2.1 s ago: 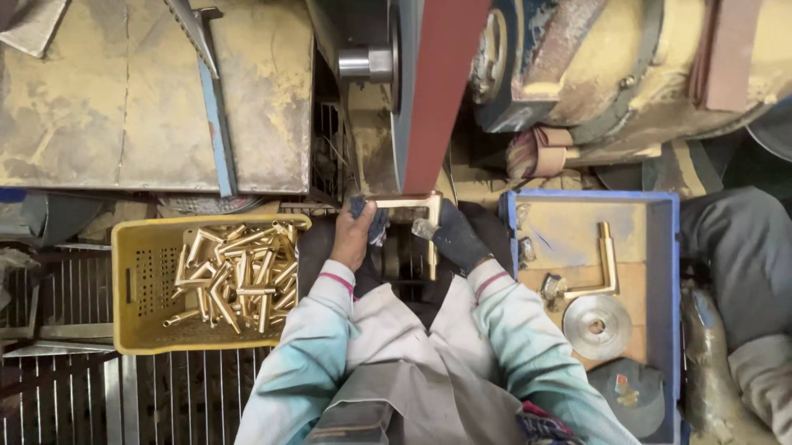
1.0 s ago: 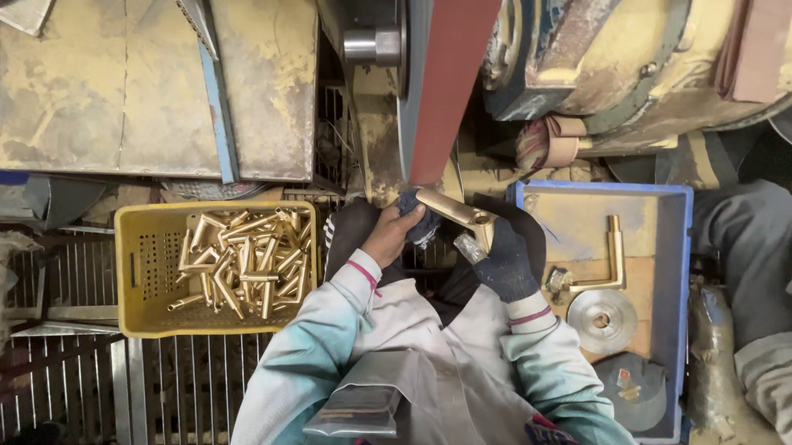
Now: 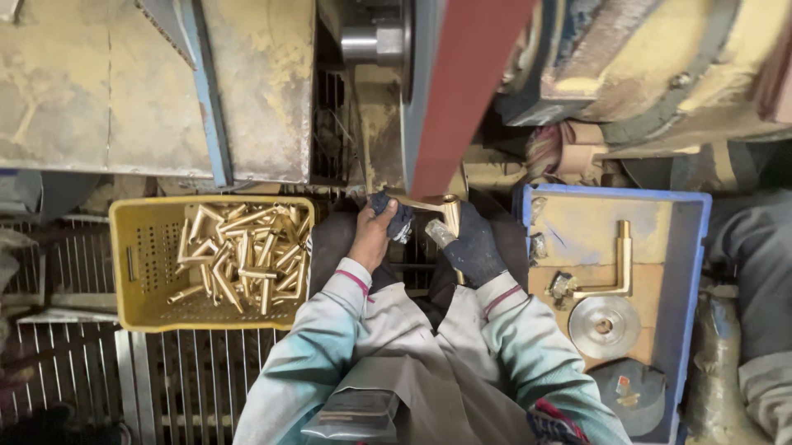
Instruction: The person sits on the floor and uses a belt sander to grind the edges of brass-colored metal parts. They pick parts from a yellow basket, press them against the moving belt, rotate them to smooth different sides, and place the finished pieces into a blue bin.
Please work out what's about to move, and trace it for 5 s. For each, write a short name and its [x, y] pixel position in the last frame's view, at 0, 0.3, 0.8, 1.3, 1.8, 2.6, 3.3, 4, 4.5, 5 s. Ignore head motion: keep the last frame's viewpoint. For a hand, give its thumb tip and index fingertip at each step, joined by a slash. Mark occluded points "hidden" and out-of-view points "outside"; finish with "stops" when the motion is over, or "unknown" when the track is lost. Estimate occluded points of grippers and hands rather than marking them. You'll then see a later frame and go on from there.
brass L-shaped lever handle: [436, 208] [470, 213] [456, 210] [448, 210] [460, 211] [454, 215] [490, 264] [464, 279] [465, 225] [463, 222]
dark blue rag: [392, 215] [425, 218] [408, 215] [400, 214] [410, 214] [402, 213] [428, 261] [400, 288] [417, 226] [415, 223]
left hand: [395, 195]/[399, 195] [429, 200]/[434, 200] [415, 195]/[419, 199] [406, 194]/[409, 194] [419, 195]/[425, 197] [409, 192]/[413, 193] [440, 265]/[433, 232] [412, 297]/[404, 253] [424, 212]/[427, 206] [422, 205]/[424, 209]
right hand: [435, 235]/[451, 218] [453, 227]/[469, 208] [447, 229]/[459, 216] [446, 234]/[455, 222] [448, 231]/[460, 226] [437, 226]/[449, 224] [482, 280]/[501, 241] [473, 307]/[497, 259] [458, 257]/[471, 234] [446, 236]/[458, 225]

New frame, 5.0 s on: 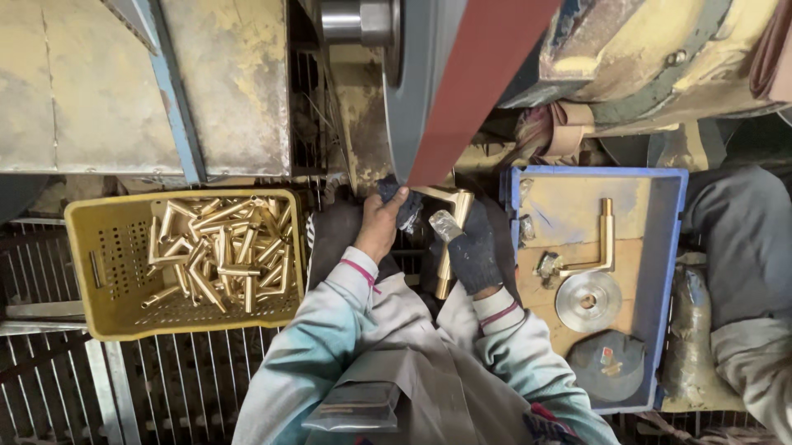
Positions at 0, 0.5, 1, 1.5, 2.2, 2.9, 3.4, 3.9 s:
brass L-shaped lever handle: [450, 199] [432, 198] [459, 266] [477, 354] [462, 374] [449, 341] [378, 286] [197, 266]
dark blue rag: [401, 203] [381, 194] [378, 262] [382, 342] [386, 362] [368, 314] [340, 314] [233, 307]
left hand: [408, 183]/[410, 188] [386, 169]/[389, 170] [390, 267]/[386, 235] [407, 349]/[398, 312] [414, 381]/[412, 331] [386, 326]/[374, 288] [362, 304]/[346, 285] [214, 288]/[214, 287]
right hand: [434, 215]/[446, 203] [413, 208]/[426, 203] [446, 260]/[460, 213] [477, 272]/[489, 230] [450, 267]/[454, 236] [480, 292]/[430, 235] [388, 261]/[376, 241] [353, 277]/[336, 260]

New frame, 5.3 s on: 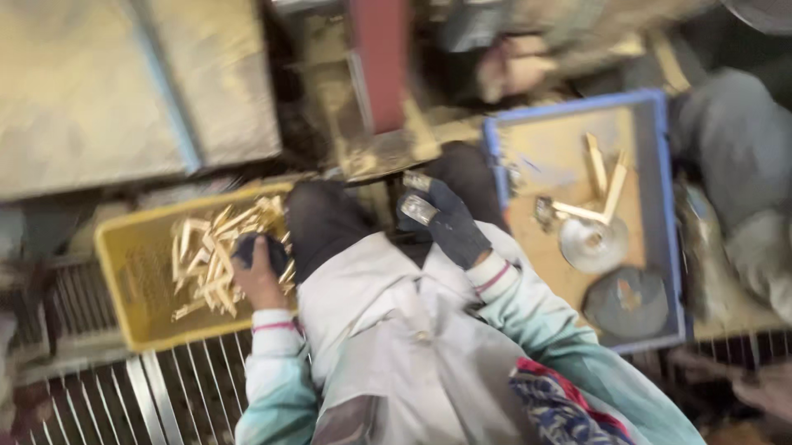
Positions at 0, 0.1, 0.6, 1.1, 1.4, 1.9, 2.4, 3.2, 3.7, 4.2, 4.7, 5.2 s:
brass L-shaped lever handle: [609, 204] [609, 204] [609, 204] [606, 202] [566, 209] [418, 236] [388, 238] [375, 212] [376, 210] [382, 224] [378, 222] [370, 204]
dark blue rag: [257, 252] [271, 231] [269, 226] [274, 220] [278, 220] [378, 241] [359, 256] [357, 241] [361, 240] [365, 253] [365, 250] [359, 231]
left hand: [261, 236]/[246, 232] [297, 225]/[264, 210] [288, 217]/[266, 207] [291, 212]/[269, 202] [294, 210]/[271, 199] [380, 239]/[386, 211] [352, 233]/[358, 228] [348, 215]/[354, 212] [351, 214]/[357, 215] [356, 226]/[363, 228] [354, 223]/[360, 225] [346, 200]/[354, 205]
right hand: [415, 202]/[409, 179] [444, 191]/[445, 167] [571, 204]/[599, 190] [595, 202]/[625, 190] [585, 195]/[568, 197] [443, 247]/[435, 251] [416, 254]/[406, 248] [397, 198]/[392, 187] [392, 190]/[392, 179] [393, 195]/[391, 181] [390, 184]/[386, 183] [387, 173]/[387, 181]

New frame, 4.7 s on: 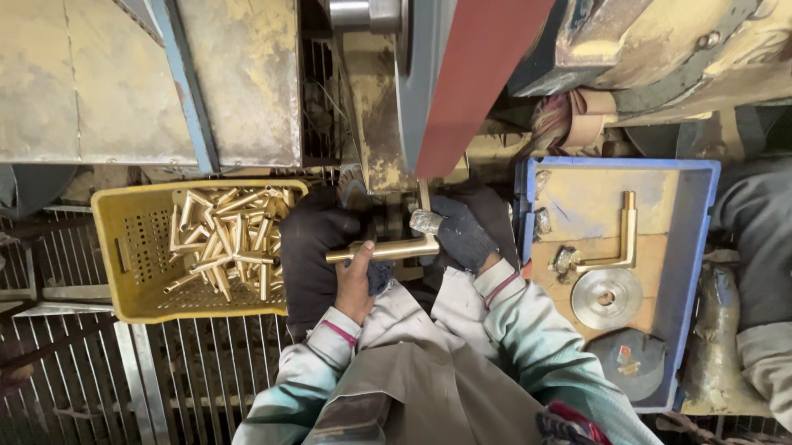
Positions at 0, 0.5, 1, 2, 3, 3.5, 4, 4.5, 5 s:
brass L-shaped lever handle: [396, 250] [390, 228] [396, 227] [405, 237] [416, 241] [410, 280] [400, 253] [395, 237] [394, 221]
dark blue rag: [376, 273] [374, 251] [377, 245] [376, 262] [375, 280] [384, 304] [384, 276] [383, 260] [385, 247]
left hand: [369, 244]/[375, 245] [366, 218]/[372, 222] [369, 224]/[374, 218] [380, 241]/[386, 229] [378, 251]/[384, 233] [388, 292]/[397, 279] [378, 254]/[386, 244] [375, 233]/[383, 228] [375, 216]/[379, 215]
right hand: [417, 217]/[412, 211] [416, 205]/[413, 209] [417, 215]/[419, 202] [432, 219]/[415, 202] [418, 211]/[403, 197] [440, 245]/[424, 232] [444, 240]/[431, 226] [433, 219]/[420, 210] [436, 194]/[410, 199]

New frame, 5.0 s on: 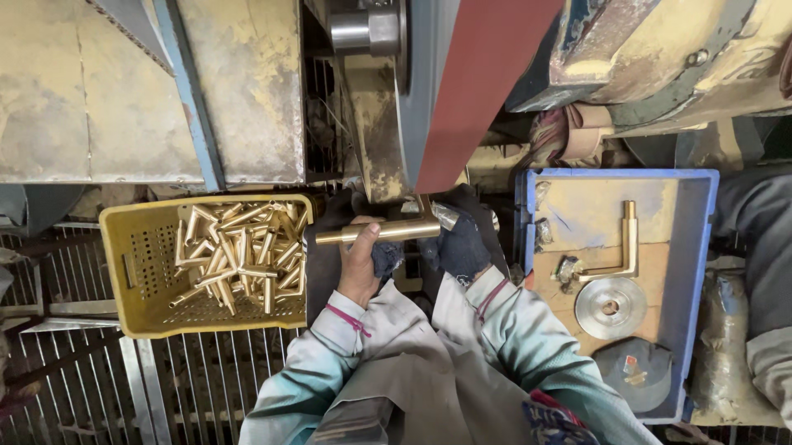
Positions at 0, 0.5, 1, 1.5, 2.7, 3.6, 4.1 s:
brass L-shaped lever handle: [394, 230] [392, 217] [388, 207] [390, 193] [454, 293] [414, 281] [423, 244]
dark blue rag: [386, 257] [385, 243] [385, 232] [386, 217] [395, 332] [357, 305] [383, 274]
left hand: [375, 226]/[379, 225] [374, 212]/[378, 210] [373, 198]/[379, 200] [372, 184]/[382, 188] [397, 324]/[398, 305] [362, 309]/[364, 269] [395, 275]/[384, 244]
right hand: [435, 203]/[410, 208] [438, 195]/[417, 212] [430, 190]/[418, 204] [436, 188]/[420, 196] [444, 310]/[414, 297] [437, 307]/[435, 261] [431, 251]/[435, 210]

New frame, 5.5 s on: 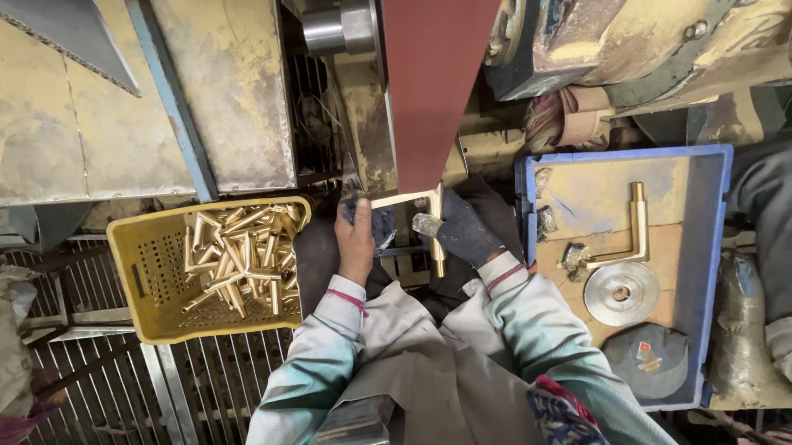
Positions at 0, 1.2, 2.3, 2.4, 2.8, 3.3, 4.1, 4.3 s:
brass L-shaped lever handle: [421, 198] [436, 221] [415, 258] [414, 241] [419, 195] [423, 195] [426, 234] [436, 270]
dark blue rag: [371, 221] [384, 226] [359, 279] [362, 265] [365, 219] [370, 217] [374, 251] [379, 275]
left hand: [362, 203]/[365, 197] [369, 204]/[380, 196] [378, 280]/[366, 246] [376, 264]/[366, 232] [367, 206]/[367, 192] [370, 197]/[374, 197] [384, 248]/[370, 208] [388, 285]/[375, 237]
right hand: [419, 221]/[420, 196] [428, 252]/[437, 217] [437, 272]/[437, 235] [435, 257]/[435, 225] [427, 222]/[429, 193] [420, 214]/[418, 202] [439, 247]/[449, 214] [453, 275]/[469, 242]

